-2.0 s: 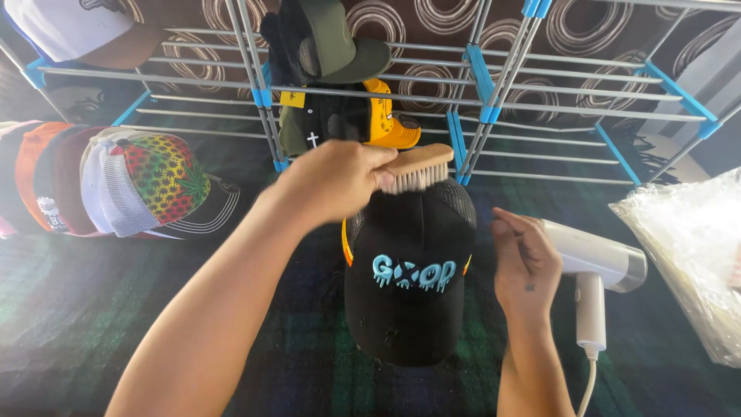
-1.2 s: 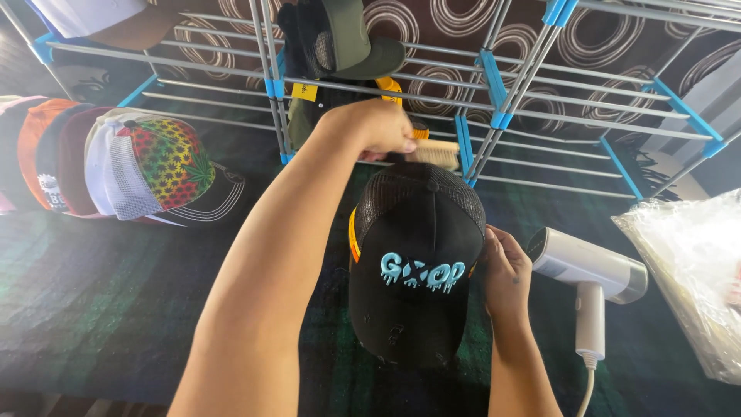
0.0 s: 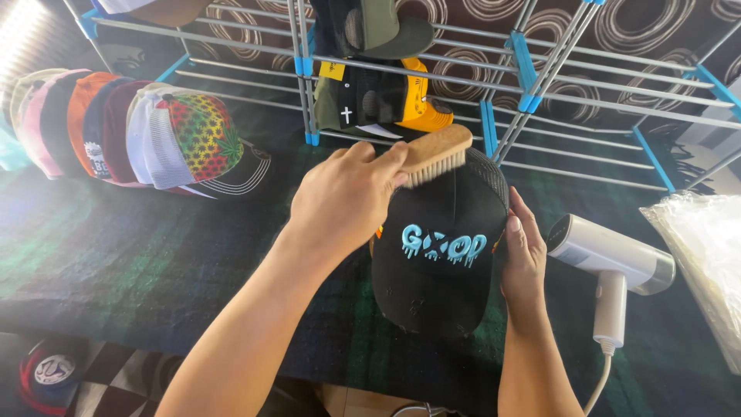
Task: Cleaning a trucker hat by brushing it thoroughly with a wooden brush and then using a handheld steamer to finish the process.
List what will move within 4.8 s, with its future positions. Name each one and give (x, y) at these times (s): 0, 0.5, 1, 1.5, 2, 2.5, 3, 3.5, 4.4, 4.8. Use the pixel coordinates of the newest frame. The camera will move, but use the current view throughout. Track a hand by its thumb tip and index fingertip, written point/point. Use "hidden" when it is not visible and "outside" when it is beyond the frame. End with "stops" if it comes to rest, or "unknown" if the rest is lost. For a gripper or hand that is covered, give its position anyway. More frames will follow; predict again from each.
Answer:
wooden brush: (424, 158) (341, 198) (357, 205) (366, 220) (377, 155) (349, 232) (423, 143) (359, 155) (425, 125) (392, 127)
left hand: (399, 174)/(406, 151) (335, 229)/(328, 204) (351, 243)/(338, 216) (365, 257)/(349, 229) (355, 181)/(354, 157) (337, 265)/(332, 241) (387, 157)/(402, 144) (338, 183)/(337, 160) (403, 129)/(410, 128) (367, 129)/(371, 132)
right hand: (515, 218)/(515, 192) (509, 214)/(503, 198) stops

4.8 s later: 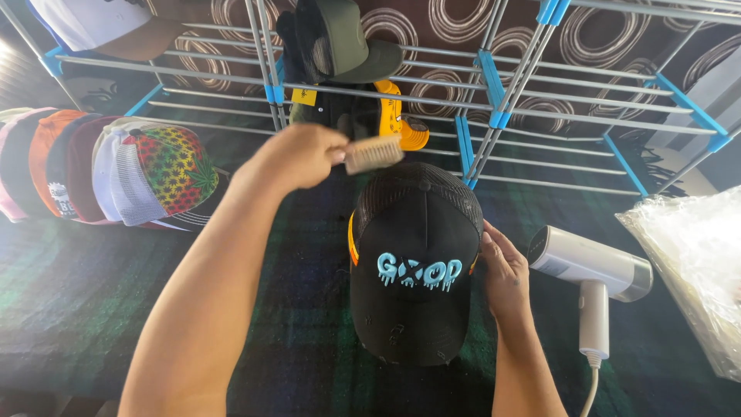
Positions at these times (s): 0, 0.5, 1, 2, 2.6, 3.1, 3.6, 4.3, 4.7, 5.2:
wooden brush: (365, 154) (358, 165) (368, 161) (419, 178) (393, 256) (434, 313) (435, 186) (433, 256) (369, 276) (355, 282)
left hand: (340, 158)/(345, 159) (337, 176)/(342, 176) (342, 184)/(347, 177) (378, 193)/(398, 181) (344, 286)/(370, 258) (381, 315)/(417, 293) (378, 210)/(416, 172) (376, 287)/(398, 254) (341, 298)/(342, 269) (336, 298)/(337, 271)

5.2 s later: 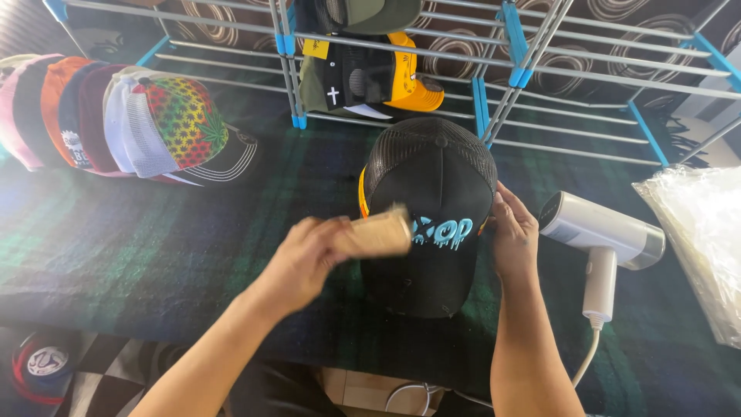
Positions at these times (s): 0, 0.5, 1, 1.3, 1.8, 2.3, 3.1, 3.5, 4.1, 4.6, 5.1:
wooden brush: (366, 236) (393, 227) (408, 175) (439, 249) (515, 284) (478, 169) (512, 268) (499, 306) (432, 350) (441, 326) (444, 295)
left hand: (347, 251)/(348, 225) (361, 239)/(371, 221) (365, 190)/(382, 156) (401, 257)/(427, 218) (480, 353)/(465, 307) (394, 301)/(409, 288) (390, 302)/(406, 296) (389, 301)/(403, 297) (387, 300)/(405, 284) (383, 301)/(388, 312) (346, 299)/(405, 286)
right hand: (495, 196)/(492, 181) (496, 196)/(495, 181) (495, 196)/(489, 181) (500, 194)/(493, 183) (494, 335)/(504, 304) (493, 209)/(504, 180) (525, 301)/(526, 274) (521, 341)/(515, 305) (463, 382)/(451, 345) (469, 361)/(465, 326) (473, 337)/(467, 298)

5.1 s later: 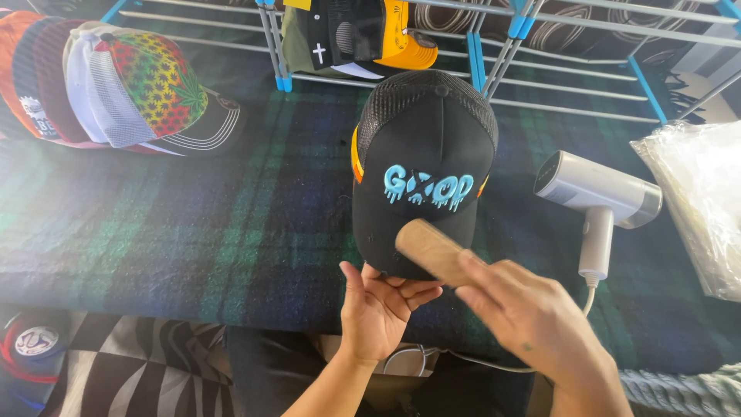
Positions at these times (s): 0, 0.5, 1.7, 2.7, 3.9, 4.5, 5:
wooden brush: (443, 257) (388, 247) (447, 323) (379, 225) (481, 144) (552, 135) (524, 131)
left hand: (342, 266)/(402, 251) (327, 275)/(403, 246) (332, 272)/(397, 248) (338, 273)/(397, 250) (333, 276)/(399, 244) (338, 276)/(402, 249) (340, 276)/(402, 249)
right hand: (473, 298)/(467, 259) (421, 271)/(404, 237) (484, 341)/(465, 315) (412, 250)/(404, 220) (494, 188)/(506, 162) (563, 170)/(572, 145) (538, 171)/(545, 140)

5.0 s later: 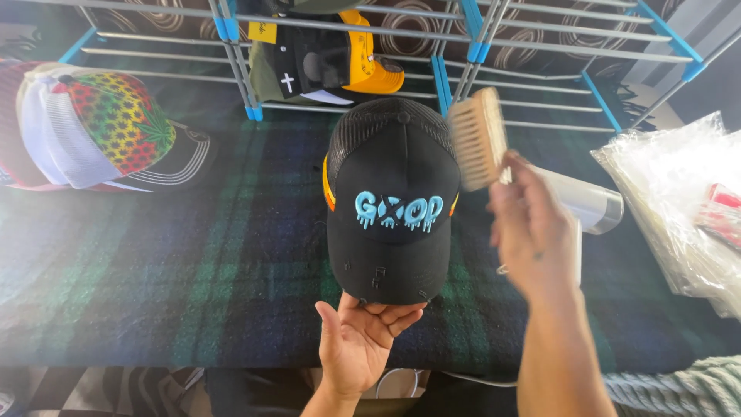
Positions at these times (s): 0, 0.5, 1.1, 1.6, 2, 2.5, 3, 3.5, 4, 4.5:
wooden brush: (486, 151) (478, 227) (417, 316) (479, 175) (465, 223) (491, 251) stops
white handheld steamer: (585, 206) (585, 206) (585, 206) (585, 206) (585, 206) (569, 210) (568, 204) (630, 189) (298, 141) (325, 50)
left hand: (318, 306)/(379, 273) (319, 304)/(378, 270) (319, 299)/(372, 266) (367, 295)/(378, 275) (365, 296)/(375, 275) (364, 296)/(373, 272) (387, 324)/(401, 325) (494, 337)/(470, 262) (355, 186)/(367, 160) (323, 108)/(296, 95)
right hand: (501, 190)/(507, 159) (482, 249)/(487, 234) (454, 358)/(450, 331) (499, 199)/(468, 162) (476, 232)/(472, 218) (549, 244)/(563, 244) (565, 245)/(564, 243) (538, 279)/(575, 259) (359, 328)/(396, 258) (457, 180)/(471, 146)

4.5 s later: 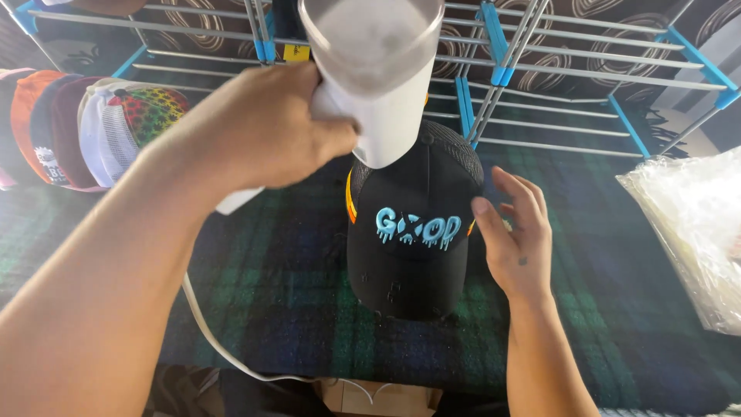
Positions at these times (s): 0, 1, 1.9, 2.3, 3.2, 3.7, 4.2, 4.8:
white handheld steamer: (365, 87) (277, 137) (248, 181) (373, 88) (263, 215) (420, 106) (333, 179) (319, 191)
left hand: (355, 132)/(329, 118) (293, 175)/(289, 179) (278, 216)/(270, 231) (352, 120)/(327, 144) (283, 247)/(275, 268) (388, 148)/(368, 144) (332, 239)/(316, 224) (332, 253)/(301, 187)
right hand: (479, 204)/(494, 170) (463, 183)/(473, 152) (468, 190)/(476, 156) stops

